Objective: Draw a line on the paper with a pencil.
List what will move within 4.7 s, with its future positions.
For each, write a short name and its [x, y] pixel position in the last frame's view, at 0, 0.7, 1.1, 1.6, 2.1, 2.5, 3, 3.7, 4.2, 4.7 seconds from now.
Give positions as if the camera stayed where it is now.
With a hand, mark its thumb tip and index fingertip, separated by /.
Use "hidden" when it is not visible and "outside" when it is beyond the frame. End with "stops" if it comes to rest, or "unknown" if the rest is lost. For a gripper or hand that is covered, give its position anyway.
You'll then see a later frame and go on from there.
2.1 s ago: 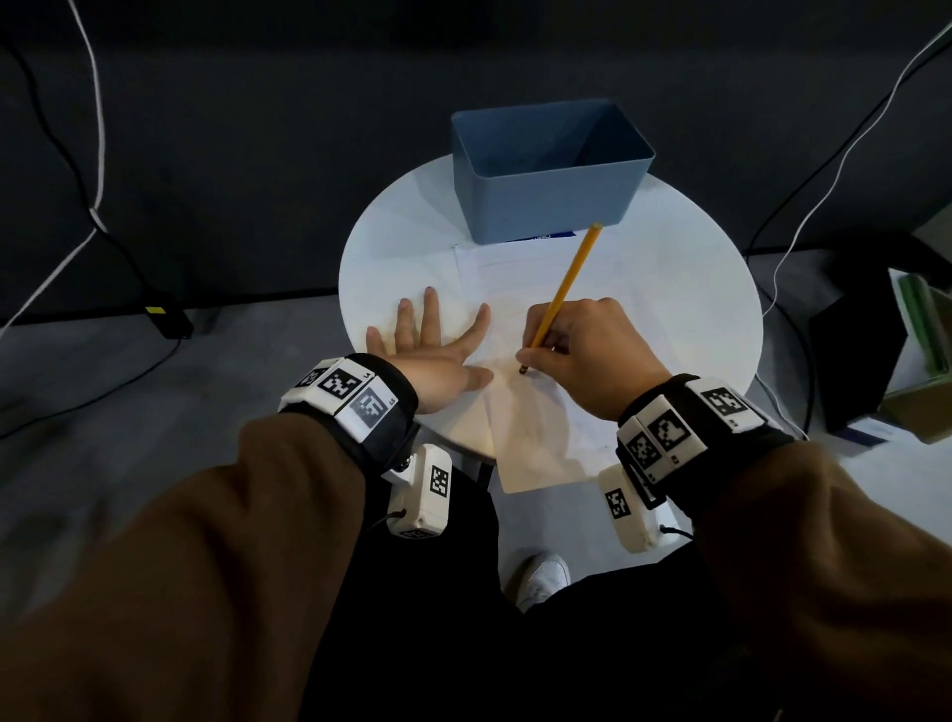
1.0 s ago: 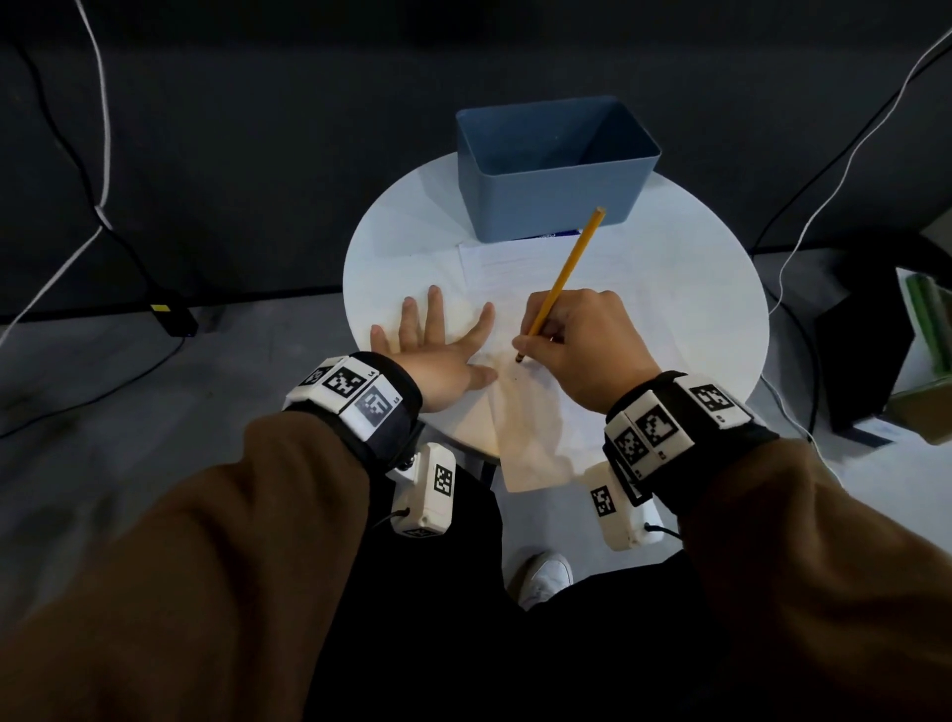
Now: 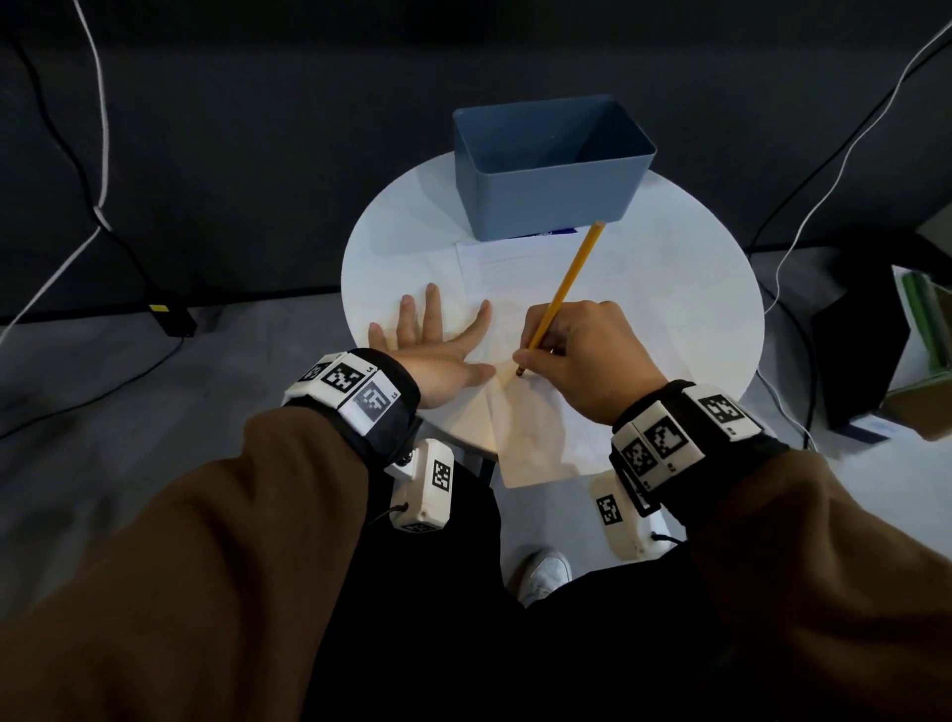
yellow pencil: [559, 299] [638, 277] [631, 278] [624, 281] [621, 282] [621, 286] [615, 285] [574, 289] stops
left hand: [494, 365]/[487, 308] [493, 370]/[484, 303] [518, 365]/[502, 307] [514, 357]/[492, 305] [503, 355]/[492, 304] [509, 370]/[503, 313] [531, 398]/[519, 321] stops
right hand: [516, 351]/[527, 362] [588, 328]/[596, 341] [586, 327]/[597, 340] [587, 328]/[598, 338] [587, 329]/[597, 340] [582, 332]/[590, 342] [580, 332]/[586, 345] [533, 336]/[541, 346] [541, 331]/[549, 341] [534, 339]/[545, 348]

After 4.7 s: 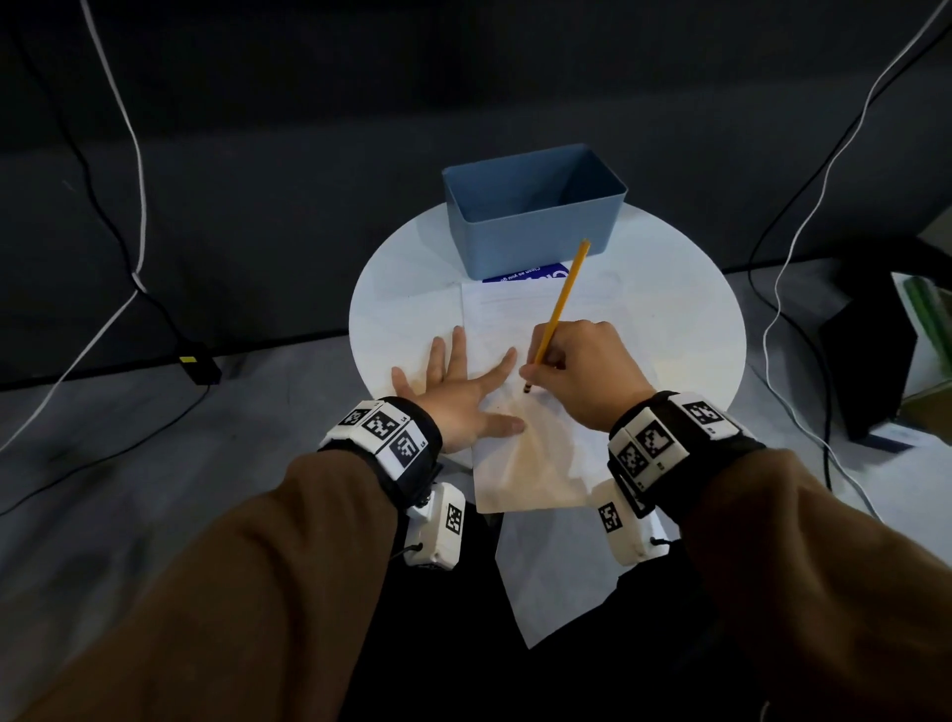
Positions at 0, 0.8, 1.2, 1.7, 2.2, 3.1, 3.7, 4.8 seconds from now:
yellow pencil: [556, 316] [623, 300] [605, 302] [607, 302] [614, 305] [639, 311] [675, 306] [661, 296]
right hand: [525, 366]/[535, 374] [585, 351]/[596, 361] [569, 351]/[580, 359] [568, 349]/[579, 359] [571, 347]/[579, 358] [603, 351]/[613, 360] [633, 350]/[644, 359] [620, 340]/[630, 348]

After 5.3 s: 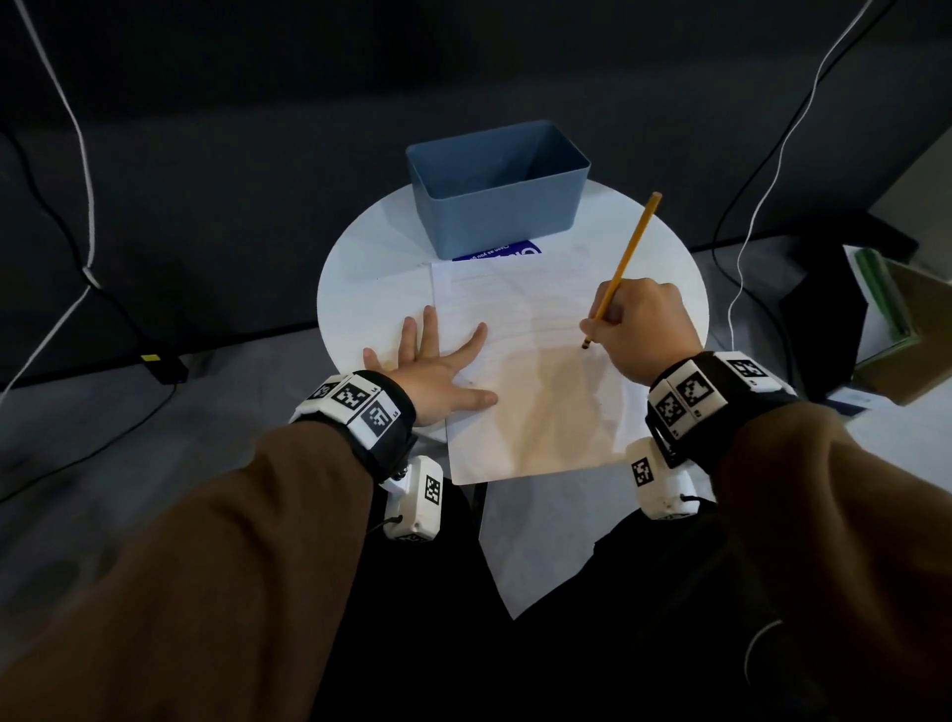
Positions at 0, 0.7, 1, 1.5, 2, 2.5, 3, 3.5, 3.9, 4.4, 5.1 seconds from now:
yellow pencil: [622, 269] [617, 270] [657, 271] [589, 275] [599, 272] [586, 292] [578, 265] [508, 270] [509, 271] [511, 277] [547, 267]
left hand: [498, 402]/[484, 328] [498, 402]/[486, 329] [498, 402]/[486, 329] [498, 403]/[485, 329] [497, 401]/[451, 320] [479, 372]/[442, 293] [472, 369]/[455, 309] stops
right hand: [584, 318]/[595, 326] [573, 320]/[583, 329] [613, 320]/[623, 330] [551, 324]/[562, 334] [553, 325]/[559, 336] [537, 344]/[547, 348] [529, 321]/[533, 329] [481, 325]/[495, 329] [481, 327]/[494, 329] [480, 330]/[491, 335] [518, 317]/[529, 323]

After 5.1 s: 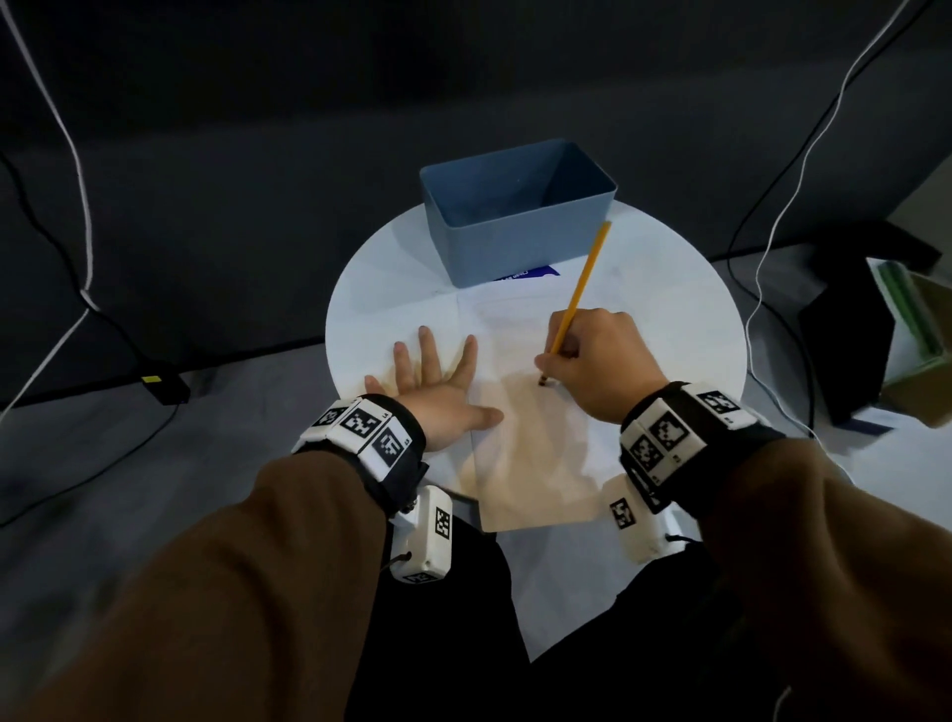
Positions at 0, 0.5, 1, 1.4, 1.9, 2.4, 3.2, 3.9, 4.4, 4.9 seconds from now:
yellow pencil: [574, 304] [553, 306] [561, 306] [554, 309] [564, 313] [572, 307] [576, 307] [623, 297] [590, 299] [594, 295]
right hand: [542, 356]/[554, 364] [521, 358]/[534, 365] [538, 358]/[552, 367] [527, 363]/[540, 369] [536, 369]/[548, 378] [546, 362]/[559, 370] [544, 363]/[557, 369] [578, 353]/[594, 361] [552, 353]/[566, 362] [551, 350]/[566, 360]

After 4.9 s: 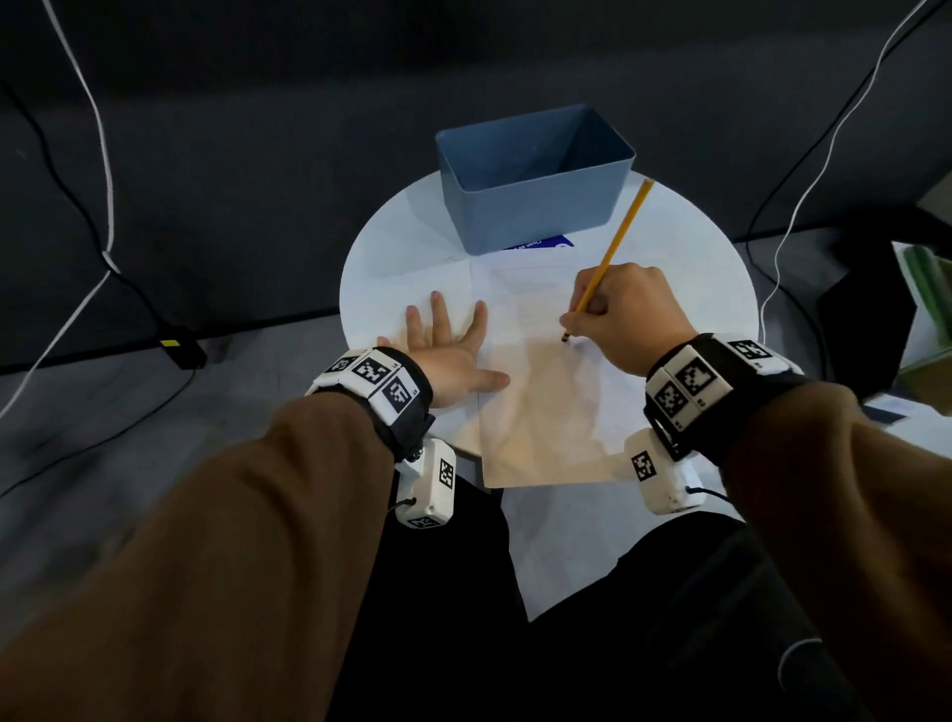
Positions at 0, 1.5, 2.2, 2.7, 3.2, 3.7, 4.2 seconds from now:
yellow pencil: [607, 260] [647, 274] [681, 264] [678, 272] [692, 271] [632, 278] [628, 279]
right hand: [562, 315]/[576, 324] [597, 325]/[611, 335] [632, 313]/[646, 323] [622, 323]/[637, 333] [635, 324]/[648, 333] [585, 327]/[597, 337] [581, 329]/[596, 337]

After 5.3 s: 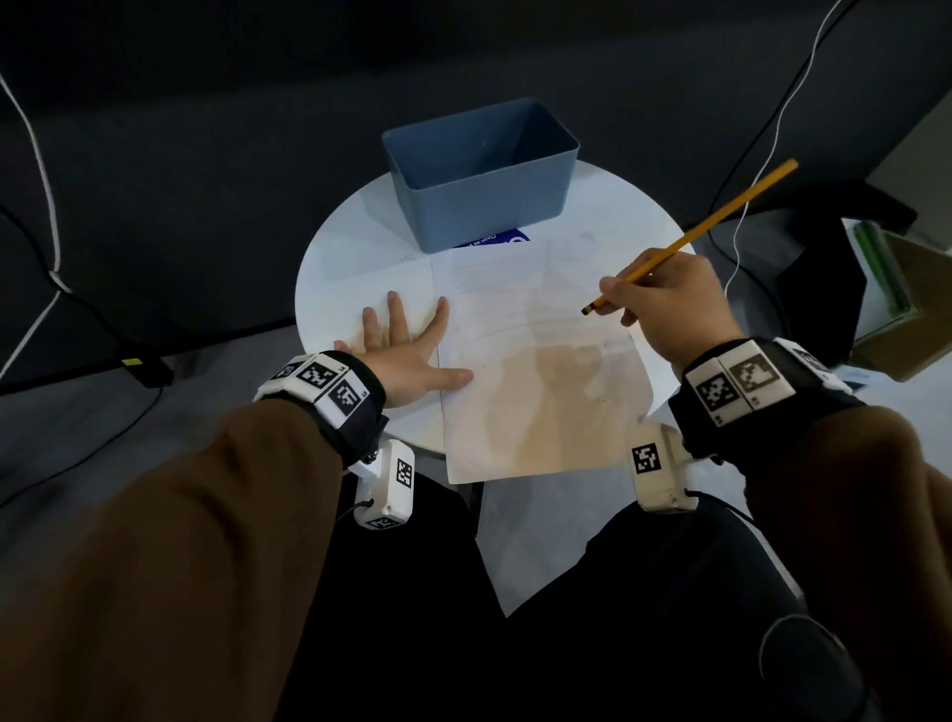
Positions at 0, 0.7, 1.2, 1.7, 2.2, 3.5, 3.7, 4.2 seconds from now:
yellow pencil: [689, 237] [697, 187] [656, 273] [655, 274] [656, 279] [569, 268] [520, 274] [507, 268]
white sheet of paper: [525, 357] [534, 365] [532, 371] stops
left hand: [473, 375]/[445, 305] [481, 391]/[454, 307] [481, 389]/[448, 305] [483, 389]/[450, 306] [488, 392]/[454, 307] [498, 389]/[450, 301] stops
right hand: [607, 276]/[614, 290] [603, 226]/[605, 244] [590, 299]/[589, 314] [587, 302]/[585, 317] [589, 304]/[589, 318] [526, 331]/[535, 329] [479, 337]/[496, 335] [476, 330]/[496, 330]

